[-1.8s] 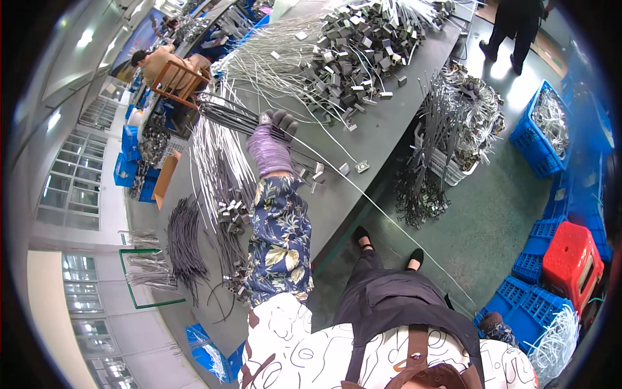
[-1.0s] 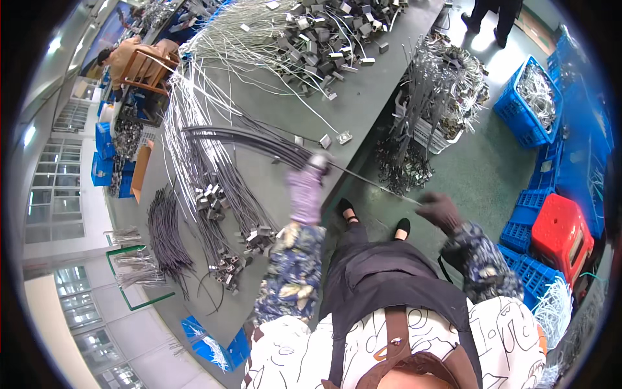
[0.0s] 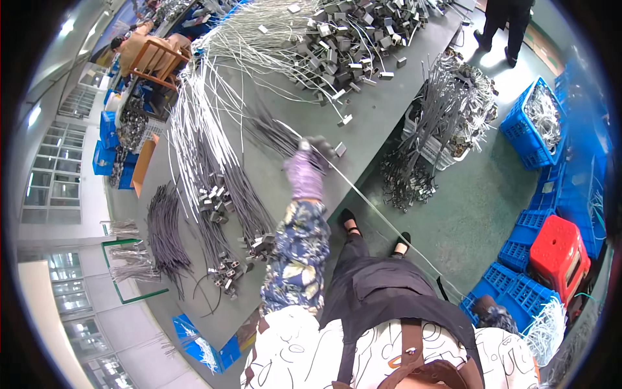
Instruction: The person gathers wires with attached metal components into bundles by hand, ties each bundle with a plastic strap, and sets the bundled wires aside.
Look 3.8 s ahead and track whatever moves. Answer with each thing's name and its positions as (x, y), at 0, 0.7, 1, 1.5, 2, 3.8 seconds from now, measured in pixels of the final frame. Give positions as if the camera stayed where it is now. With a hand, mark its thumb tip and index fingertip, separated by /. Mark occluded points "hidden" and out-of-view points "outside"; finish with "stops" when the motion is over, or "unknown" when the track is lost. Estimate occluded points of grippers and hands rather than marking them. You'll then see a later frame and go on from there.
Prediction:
bunch of dark sleeving tubes: (277, 138) (242, 137) (242, 157) (218, 151) (212, 154) (309, 170)
white wire with metal component: (374, 207) (342, 234) (357, 244) (331, 231) (324, 232) (330, 187)
left hand: (304, 140)/(313, 141) (270, 138)/(279, 136) (273, 151)/(282, 149) (242, 151)/(253, 145) (234, 157)/(246, 149) (356, 192)/(349, 180)
right hand: (472, 308)/(474, 307) (470, 308)/(471, 308) (473, 306)/(474, 306) (475, 304)/(477, 305) (475, 301)/(476, 302) (401, 222)/(399, 216)

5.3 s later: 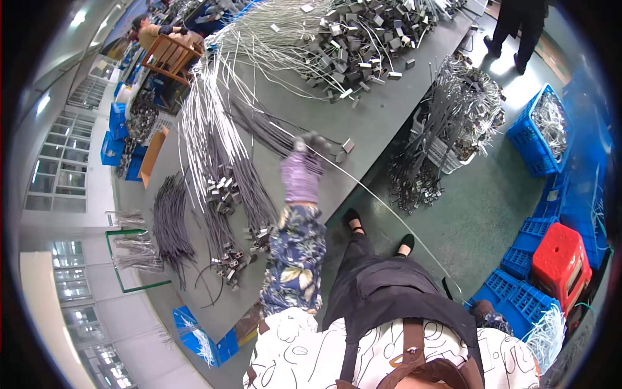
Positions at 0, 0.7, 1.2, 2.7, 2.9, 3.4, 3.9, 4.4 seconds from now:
bunch of dark sleeving tubes: (270, 133) (233, 136) (369, 187) (334, 179) (325, 174) (331, 171) (341, 175) (338, 174)
white wire with metal component: (384, 204) (368, 203) (381, 215) (327, 189) (329, 190) (341, 193) (355, 192) (352, 196)
left hand: (301, 138)/(313, 135) (254, 133)/(264, 126) (378, 200)/(386, 209) (355, 203)/(354, 201) (340, 194)/(349, 200) (356, 197)/(357, 196) (365, 206)/(362, 204) (364, 200)/(371, 206)
right hand: (473, 314)/(474, 313) (465, 316)/(467, 312) (445, 288)/(446, 285) (383, 252)/(379, 234) (389, 242)/(386, 229) (402, 238)/(400, 232) (398, 265)/(397, 257) (406, 253)/(400, 242)

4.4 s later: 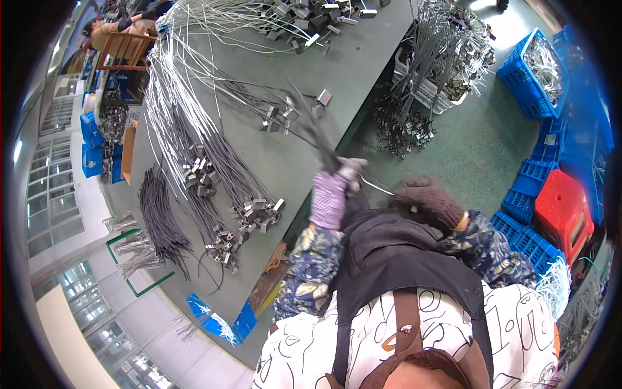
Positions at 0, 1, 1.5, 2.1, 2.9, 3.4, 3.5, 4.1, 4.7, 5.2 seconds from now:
bunch of dark sleeving tubes: (316, 134) (207, 143) (203, 144) (253, 74) (182, 110) (313, 134) (311, 131) (223, 97) (253, 99) (292, 130)
white wire with metal component: (335, 160) (186, 104) (219, 76) hidden hidden hidden hidden hidden hidden hidden
white wire with metal component: hidden hidden (257, 19) (358, 134) (341, 170) (361, 164) (359, 159) (236, 89) hidden hidden
white wire with metal component: hidden hidden hidden hidden hidden hidden hidden hidden (333, 109) (358, 156)
left hand: (350, 160)/(359, 164) (238, 160)/(247, 158) (239, 146)/(248, 139) (288, 75)/(298, 73) (207, 95)/(217, 87) (340, 151)/(350, 153) (341, 149)/(352, 153) (250, 107)/(251, 114) (280, 101)/(296, 99) (333, 143)/(344, 143)
right hand: (406, 213)/(398, 201) (294, 129)/(301, 117) (320, 49)/(329, 45) (471, 252)/(474, 252) (476, 262)/(478, 260) (466, 242)/(467, 240) (464, 240)/(465, 237) (328, 115)/(335, 92) (422, 216)/(427, 216) (462, 259)/(462, 265)

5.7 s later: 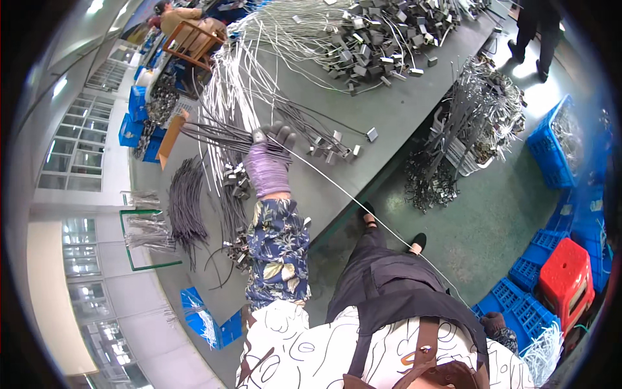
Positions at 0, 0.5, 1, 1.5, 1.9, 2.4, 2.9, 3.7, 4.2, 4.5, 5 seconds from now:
bunch of dark sleeving tubes: (225, 136) (215, 137) (252, 158) (277, 123) (271, 118) (300, 114) (209, 117) (251, 130) (243, 144) (308, 115) (289, 124)
white wire with metal component: (364, 209) (356, 211) (347, 197) (298, 112) hidden hidden hidden hidden hidden hidden hidden
white wire with metal component: hidden hidden hidden hidden (300, 72) (381, 164) (349, 192) (348, 199) (323, 171) (308, 126) hidden
white wire with metal component: hidden hidden hidden hidden hidden (304, 83) (304, 83) (304, 83) (304, 83) (304, 83) (317, 78)
left hand: (256, 132)/(265, 128) (239, 135)/(252, 131) (272, 146)/(287, 146) (286, 146)/(293, 149) (295, 136)/(306, 138) (327, 114)/(340, 118) (234, 113)/(246, 108) (286, 142)/(294, 144) (287, 141)/(298, 141) (327, 138)/(330, 147) (299, 143)/(310, 143)
right hand: (481, 321)/(481, 322) (487, 309)/(487, 311) (471, 281)/(473, 282) (350, 151)/(356, 127) (361, 102)/(366, 97) (476, 285)/(477, 284) (482, 309)/(485, 307) (482, 308)/(483, 305) (457, 255)/(461, 253) (340, 160)/(341, 153) (384, 117)/(392, 120)

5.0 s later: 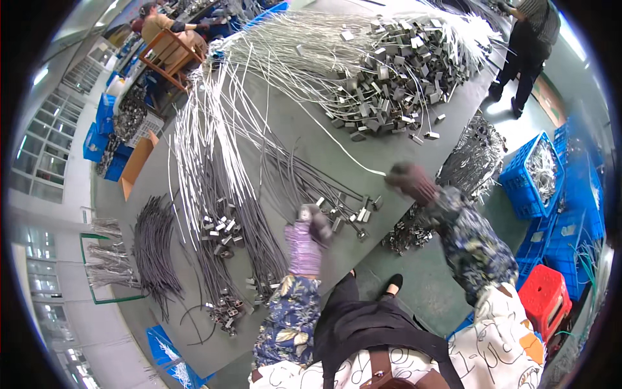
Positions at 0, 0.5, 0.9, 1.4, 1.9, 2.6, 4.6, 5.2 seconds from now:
bunch of dark sleeving tubes: (290, 185) (305, 189) (233, 181) (347, 212) (300, 194) (293, 178) (334, 186) (300, 170)
white wire with metal component: (326, 131) (397, 270) (384, 268) (394, 256) (362, 235) hidden hidden hidden
white wire with metal component: hidden hidden hidden hidden hidden (319, 122) (345, 200) hidden
left hand: (302, 209)/(314, 209) (338, 200)/(345, 198) (267, 178)/(279, 171) (389, 232)/(393, 235) (331, 210)/(335, 214) (317, 192)/(328, 191) (360, 217)/(368, 216) (320, 199)/(326, 207)
right hand: (389, 179)/(395, 181) (457, 347)/(460, 349) (463, 351)/(465, 352) (456, 343)/(459, 342) (410, 260)/(410, 246) (368, 178)/(372, 177) (390, 255)/(380, 238) (375, 135)/(378, 115)

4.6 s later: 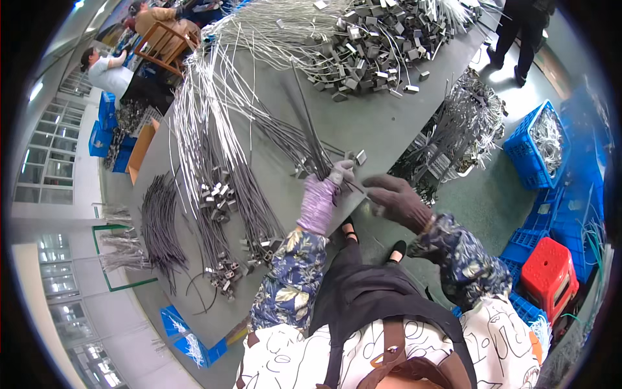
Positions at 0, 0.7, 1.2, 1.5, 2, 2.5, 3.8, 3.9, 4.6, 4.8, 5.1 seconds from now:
bunch of dark sleeving tubes: (311, 141) (283, 131) (331, 133) (280, 130) (209, 112) (325, 176) (283, 137) (281, 137) (314, 143) (260, 127) (213, 111)
white wire with metal component: hidden hidden (337, 133) (372, 213) (346, 215) (376, 218) (303, 99) stops
white wire with metal component: hidden hidden hidden hidden hidden hidden hidden hidden (374, 183) (383, 214) (376, 213)
left hand: (338, 169)/(347, 170) (302, 157)/(310, 165) (345, 150)/(357, 157) (311, 131)/(320, 135) (239, 113)/(246, 113) (345, 191)/(359, 197) (319, 151)/(328, 157) (313, 151)/(321, 156) (358, 152)/(367, 155) (304, 122)/(313, 122) (262, 111)/(273, 106)
right hand: (376, 211)/(364, 193) (353, 93)/(356, 75) (403, 244)/(403, 242) (461, 331)/(463, 327) (460, 326)/(461, 324) (459, 311)/(462, 309) (380, 131)/(384, 114) (372, 126)/(376, 110) (454, 315)/(457, 316) (470, 337)/(470, 341) (464, 327)/(464, 331)

